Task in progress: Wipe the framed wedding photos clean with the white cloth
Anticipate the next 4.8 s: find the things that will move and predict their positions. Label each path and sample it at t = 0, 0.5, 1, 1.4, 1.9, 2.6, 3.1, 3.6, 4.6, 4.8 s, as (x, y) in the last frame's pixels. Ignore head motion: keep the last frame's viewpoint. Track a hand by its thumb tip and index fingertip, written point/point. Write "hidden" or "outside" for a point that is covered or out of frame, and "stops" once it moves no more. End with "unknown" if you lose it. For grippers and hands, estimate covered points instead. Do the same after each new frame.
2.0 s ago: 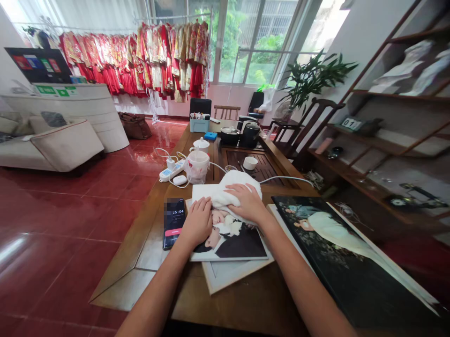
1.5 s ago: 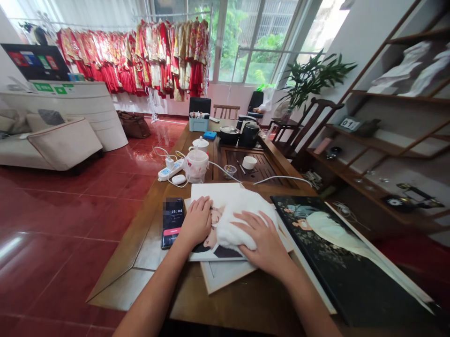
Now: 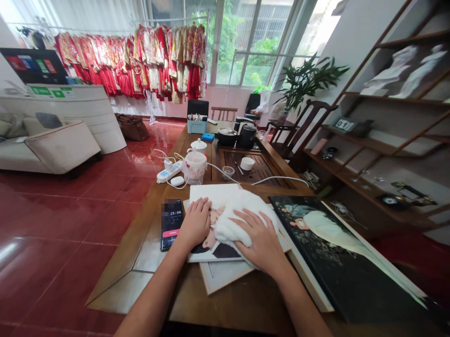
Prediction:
white cloth: (245, 221) (245, 219) (243, 213) (243, 212) (246, 220) (249, 230) (239, 207) (249, 229) (246, 224) (241, 208)
right hand: (237, 239)/(229, 220) (237, 239)/(228, 220) (235, 231)/(227, 214) (235, 231)/(227, 214) (237, 235)/(229, 219) (241, 254)/(232, 232) (233, 220)/(227, 208) (243, 252)/(232, 231) (238, 243)/(229, 224) (235, 225)/(227, 209)

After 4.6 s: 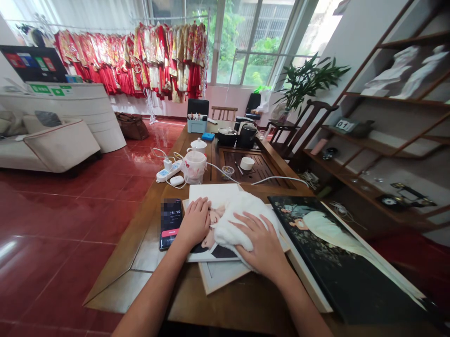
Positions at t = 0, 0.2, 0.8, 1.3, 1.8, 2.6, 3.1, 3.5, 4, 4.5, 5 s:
white cloth: (245, 224) (240, 208) (246, 225) (240, 205) (246, 221) (250, 225) (244, 205) (250, 222) (246, 209) (248, 216) (248, 218)
right hand: (237, 243)/(229, 224) (234, 225)/(227, 209) (239, 247)/(230, 226) (233, 221)/(228, 206) (239, 239)/(231, 220) (242, 246)/(233, 226) (236, 223)/(230, 206) (241, 242)/(234, 223) (238, 228)/(231, 211) (240, 236)/(233, 218) (240, 236)/(233, 219)

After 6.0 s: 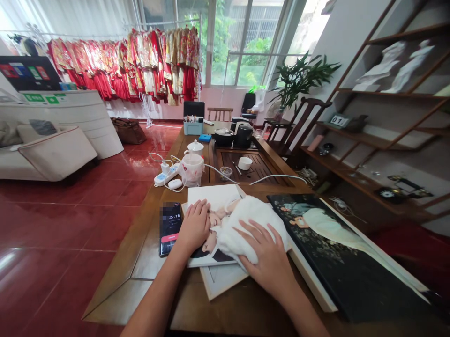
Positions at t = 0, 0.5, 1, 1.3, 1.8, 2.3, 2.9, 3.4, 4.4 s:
white cloth: (251, 229) (241, 208) (251, 232) (245, 218) (248, 226) (240, 208) (250, 232) (241, 209) (245, 213)
right hand: (242, 252)/(232, 230) (233, 225)/(227, 209) (241, 256)/(231, 233) (236, 236)/(228, 219) (238, 246)/(230, 227) (232, 224)/(227, 209) (241, 254)/(232, 232) (232, 225)/(227, 209) (236, 231)/(230, 215)

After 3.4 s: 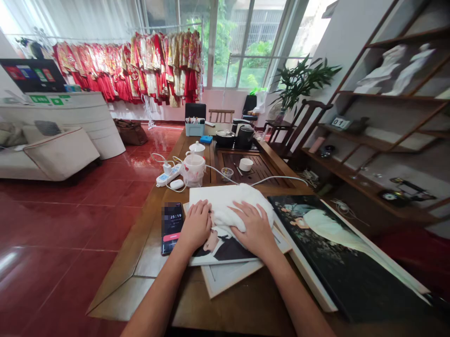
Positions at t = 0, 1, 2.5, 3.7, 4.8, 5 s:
white cloth: (242, 209) (245, 213) (244, 216) (237, 193) (236, 200) (235, 195)
right hand: (233, 225)/(228, 209) (237, 231)/(231, 215) (236, 234)/(229, 217) (226, 205)/(224, 192) (228, 215)/(223, 201) (225, 208)/(221, 195)

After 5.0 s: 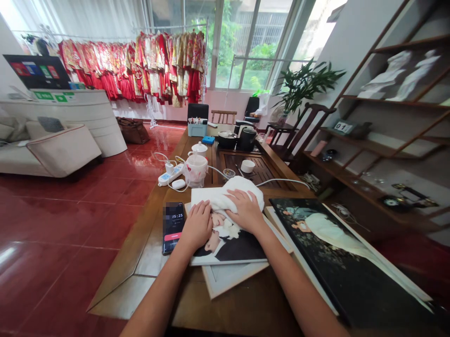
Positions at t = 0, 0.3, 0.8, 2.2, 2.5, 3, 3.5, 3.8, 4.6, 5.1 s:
white cloth: (238, 197) (240, 207) (244, 220) (252, 227) (237, 237) (252, 227) (234, 240) (253, 227) (250, 231) (233, 244)
right hand: (227, 209)/(224, 196) (232, 226)/(225, 210) (235, 239)/(226, 221) (246, 249)/(237, 228) (227, 266)/(217, 242) (245, 249)/(236, 229) (228, 272)/(215, 247) (243, 250)/(235, 230) (242, 253)/(233, 232) (222, 273)/(213, 246)

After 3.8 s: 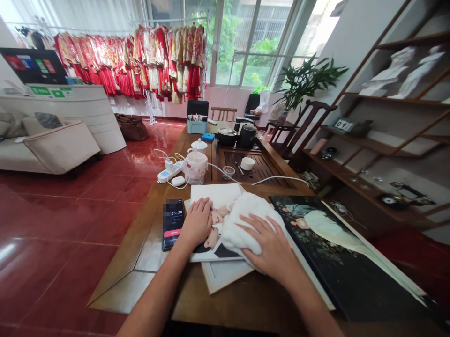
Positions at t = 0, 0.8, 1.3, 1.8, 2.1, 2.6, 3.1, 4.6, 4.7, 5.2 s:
white cloth: (252, 224) (250, 228) (232, 240) (254, 224) (232, 236) (257, 224) (231, 239) (239, 236) (231, 240) (258, 228)
right hand: (243, 246)/(234, 227) (242, 250)/(233, 229) (222, 269)/(212, 243) (246, 244)/(240, 225) (225, 266)/(215, 241) (247, 243)/(241, 225) (223, 269)/(212, 244) (227, 262)/(219, 239) (220, 268)/(211, 242) (246, 244)/(241, 226)

